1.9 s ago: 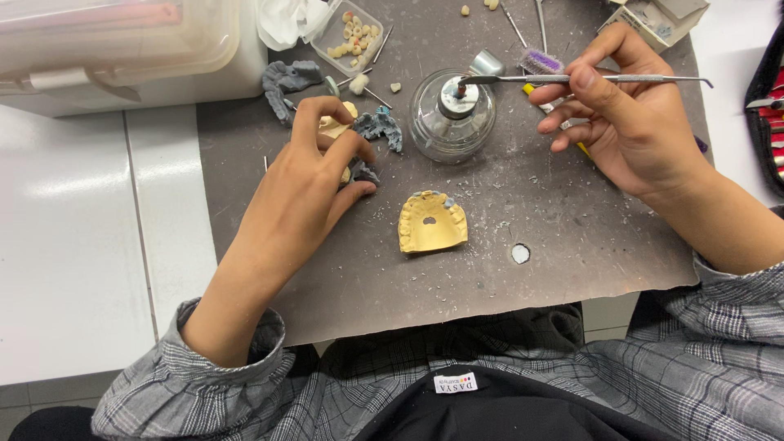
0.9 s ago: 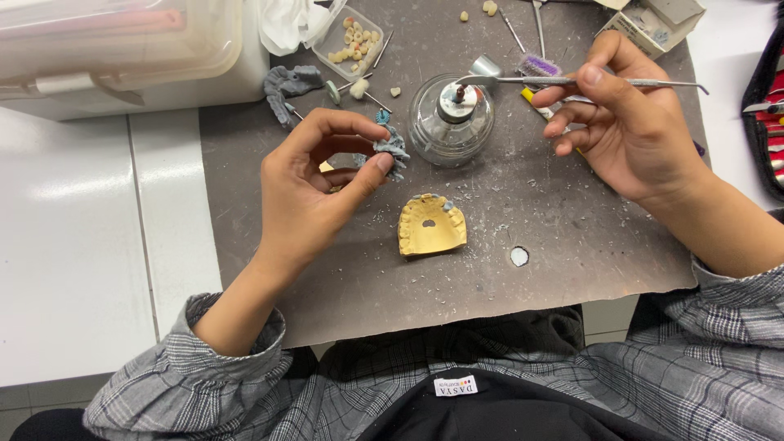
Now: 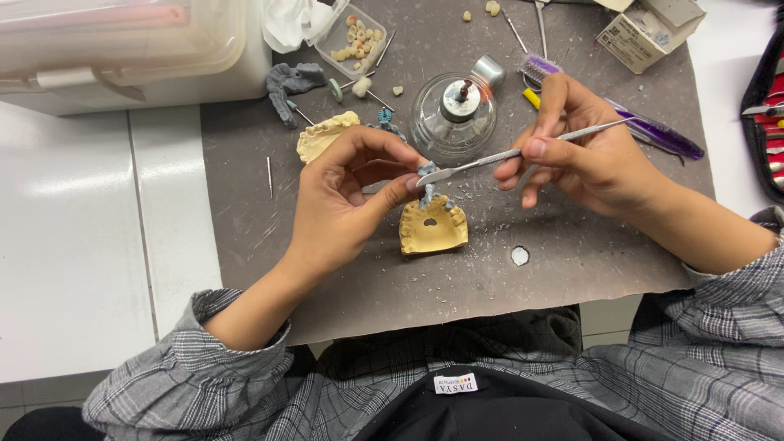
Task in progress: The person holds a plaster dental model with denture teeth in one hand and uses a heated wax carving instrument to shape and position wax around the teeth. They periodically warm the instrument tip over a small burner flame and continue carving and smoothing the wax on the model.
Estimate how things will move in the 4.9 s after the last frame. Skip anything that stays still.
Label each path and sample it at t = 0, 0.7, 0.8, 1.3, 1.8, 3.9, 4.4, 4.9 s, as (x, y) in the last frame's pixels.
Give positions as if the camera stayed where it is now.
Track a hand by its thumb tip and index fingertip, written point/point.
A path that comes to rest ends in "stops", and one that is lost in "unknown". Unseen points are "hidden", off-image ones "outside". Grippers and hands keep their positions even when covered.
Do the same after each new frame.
metal wax carving instrument: (527, 149) (519, 149) (519, 147) (570, 114) (595, 111) (616, 204) (619, 201) (612, 110)
small blue-gray wax piece: (426, 184) (429, 187) (427, 183) (373, 155) stops
left hand: (414, 185)/(406, 157) (413, 182)/(391, 147) (413, 177)/(389, 144) (435, 253)/(429, 171) (439, 264)/(439, 196) (446, 264)/(449, 190) (445, 264)/(449, 190) (437, 267)/(451, 200)
right hand: (535, 142)/(548, 128) (531, 140)/(544, 128) (534, 139)/(547, 126) (570, 114)/(553, 111) (551, 148)/(558, 126) (515, 225)/(533, 203) (521, 217)/(538, 198) (575, 111)/(581, 90)

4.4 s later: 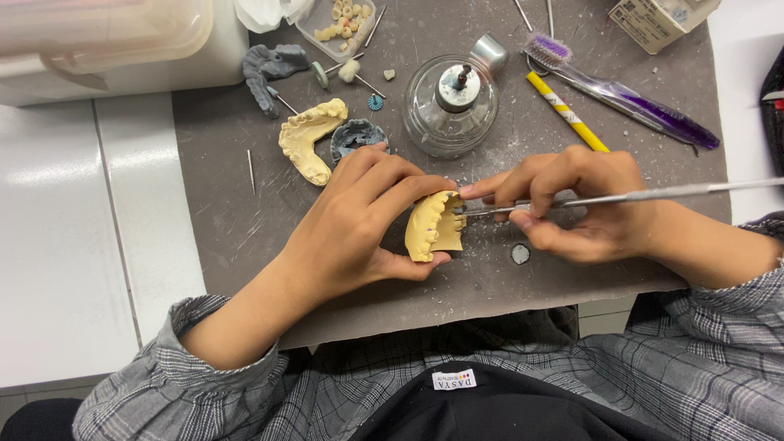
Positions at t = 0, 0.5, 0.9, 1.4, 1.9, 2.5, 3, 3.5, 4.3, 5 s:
metal wax carving instrument: (627, 197) (624, 97) (620, 90) (614, 88) (621, 161) (626, 199) (625, 208) stops
yellow plaster upper dental model: (434, 225) (430, 233) (435, 235) (434, 241) (436, 232) stops
left hand: (441, 263)/(445, 185) (433, 266)/(447, 196) (438, 260)/(453, 198) (445, 277)/(428, 205) (445, 271)/(441, 194) (445, 274)/(451, 193) stops
right hand: (521, 213)/(540, 193) (584, 98)/(591, 75) (574, 96)/(583, 68) (567, 92)/(577, 68) (550, 175)/(565, 155) (533, 205)/(554, 188) (532, 210)/(545, 195) (531, 212)/(547, 203) (532, 213)/(549, 196) (531, 214)/(548, 197)

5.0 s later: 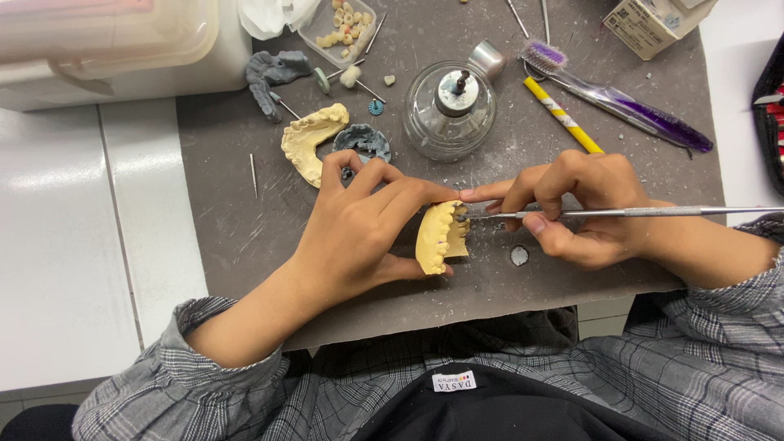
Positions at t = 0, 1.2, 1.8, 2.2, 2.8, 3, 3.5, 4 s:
metal wax carving instrument: (622, 212) (615, 230) (613, 234) (615, 228) (625, 210) stops
yellow plaster upper dental model: (441, 236) (441, 236) (440, 235) (438, 235) (434, 235) (433, 235) (428, 228) (431, 227)
left hand: (448, 277)/(452, 196) (450, 278)/(445, 197) (448, 277)/(441, 196) (446, 277)/(441, 195) (441, 269)/(439, 195) (439, 270)/(440, 196) (434, 264)/(444, 195) (435, 263)/(445, 192)
right hand: (532, 215)/(549, 198) (525, 225)/(537, 218) (521, 226)/(535, 223) (521, 226)/(537, 220) (532, 215)/(551, 203) (535, 212)/(554, 201) (530, 208)/(551, 196) (530, 214)/(548, 202)

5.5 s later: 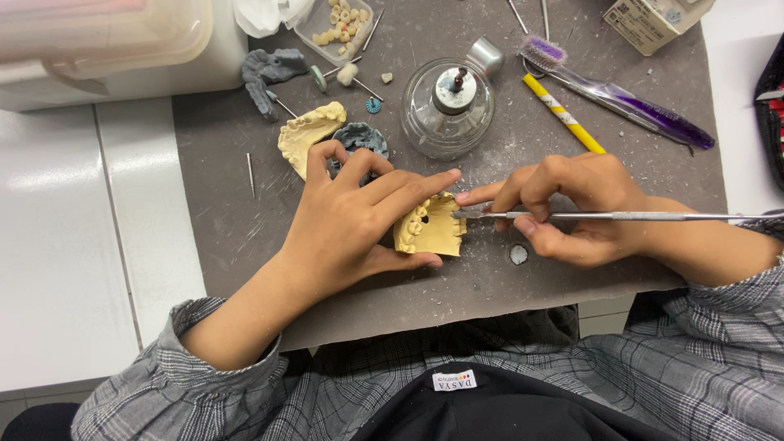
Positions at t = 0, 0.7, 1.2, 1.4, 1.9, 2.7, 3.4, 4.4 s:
metal wax carving instrument: (622, 216) (626, 180) (621, 150) (622, 141) (610, 124) (605, 125) (598, 122) (552, 179)
yellow plaster upper dental model: (429, 227) (428, 234) (420, 226) (420, 225) (449, 251) stops
small blue-gray wax piece: (353, 151) (353, 151) (353, 151) (353, 151) (353, 151) (353, 151) (353, 169) (390, 169)
left hand: (441, 267)/(454, 176) (430, 261)/(449, 201) (432, 267)/(444, 178) (413, 279)/(434, 179) (431, 293)/(433, 196) (382, 192)/(363, 134) (348, 181)/(345, 161) (397, 180)/(383, 127)
right hand: (522, 219)/(539, 213) (557, 188)/(578, 177) (555, 143)/(582, 122) (564, 131)/(585, 106) (580, 106)/(578, 86) (575, 107)/(570, 90) (583, 111)/(570, 92) (534, 171)/(528, 160)

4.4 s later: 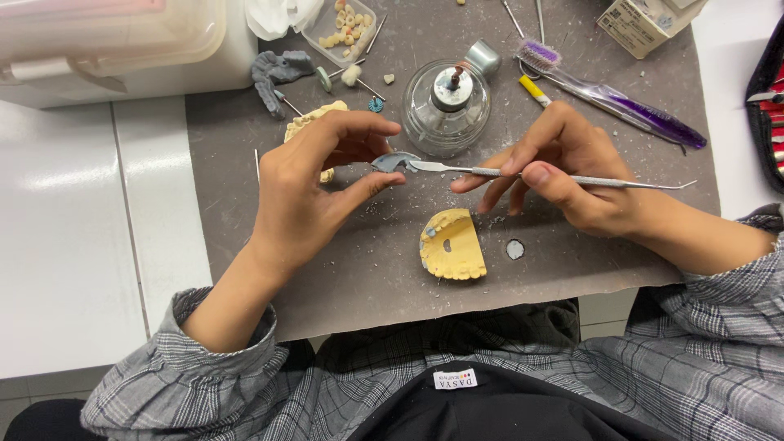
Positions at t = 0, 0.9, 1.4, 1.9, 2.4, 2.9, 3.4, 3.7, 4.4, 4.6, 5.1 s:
metal wax carving instrument: (551, 178) (600, 155) (608, 176) (596, 174) (622, 147) (622, 181) (622, 183) (622, 186) (619, 184) (617, 184) (615, 194)
yellow plaster upper dental model: (452, 245) (452, 245) (453, 240) (442, 179) (449, 175) (454, 173) (454, 173) (453, 173) (453, 173) (453, 174) (451, 179)
small blue-gray wax piece: (394, 162) (397, 145) stops
left hand: (401, 178)/(388, 126) (424, 241)/(414, 158) (438, 277)/(443, 191) (443, 242)/(421, 150) (415, 207)/(422, 188) (430, 219)/(431, 207) (428, 217)/(431, 208) (425, 216)/(429, 207) (425, 215)/(426, 207) (425, 220)/(426, 210) (422, 228)/(419, 222)
right hand: (534, 170)/(528, 160) (545, 165)/(562, 140) (548, 200)/(546, 185) (539, 208)/(534, 186) (556, 185)/(562, 161) (537, 208)/(564, 173) (536, 213)/(558, 176) (536, 213)/(557, 178) (533, 213)/(553, 179) (535, 212)/(554, 177) (529, 217)/(549, 184)

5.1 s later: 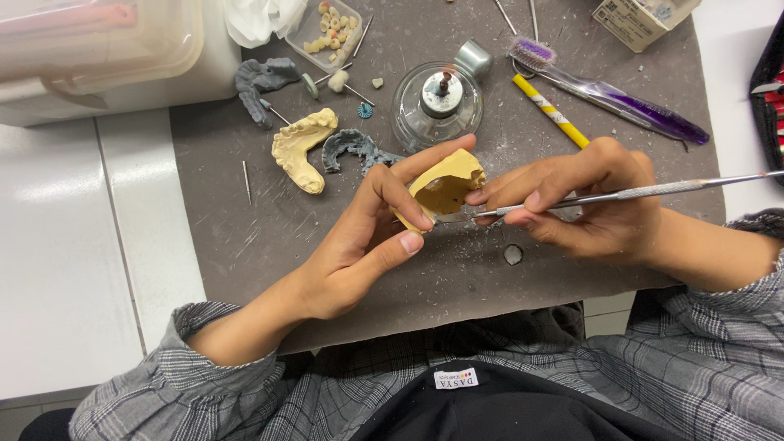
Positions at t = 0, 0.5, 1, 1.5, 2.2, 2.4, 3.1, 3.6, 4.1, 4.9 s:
metal wax carving instrument: (608, 197) (606, 202) (607, 205) (626, 227) (633, 204) (635, 222) (633, 232) (623, 178) (625, 175) (625, 210)
yellow plaster upper dental model: (443, 187) (442, 189) (438, 192) (432, 197) (427, 215) (428, 217) (430, 229) (414, 209) (418, 199) (422, 206)
left hand: (416, 237)/(413, 230) (415, 241)/(411, 234) (410, 231)/(406, 222) (394, 228)/(386, 209) (438, 265)/(384, 192) (442, 267)/(387, 200) (443, 255)/(390, 222) (404, 203)/(385, 179) (447, 257)/(409, 171) (443, 245)/(420, 179)
right hand: (524, 220)/(542, 189) (522, 226)/(534, 195) (523, 226)/(540, 195) (566, 225)/(593, 205) (576, 199)/(611, 172) (571, 209)/(625, 219) (552, 223)/(617, 230) (554, 182)/(581, 159) (572, 175)/(596, 151) (548, 202)/(579, 176)

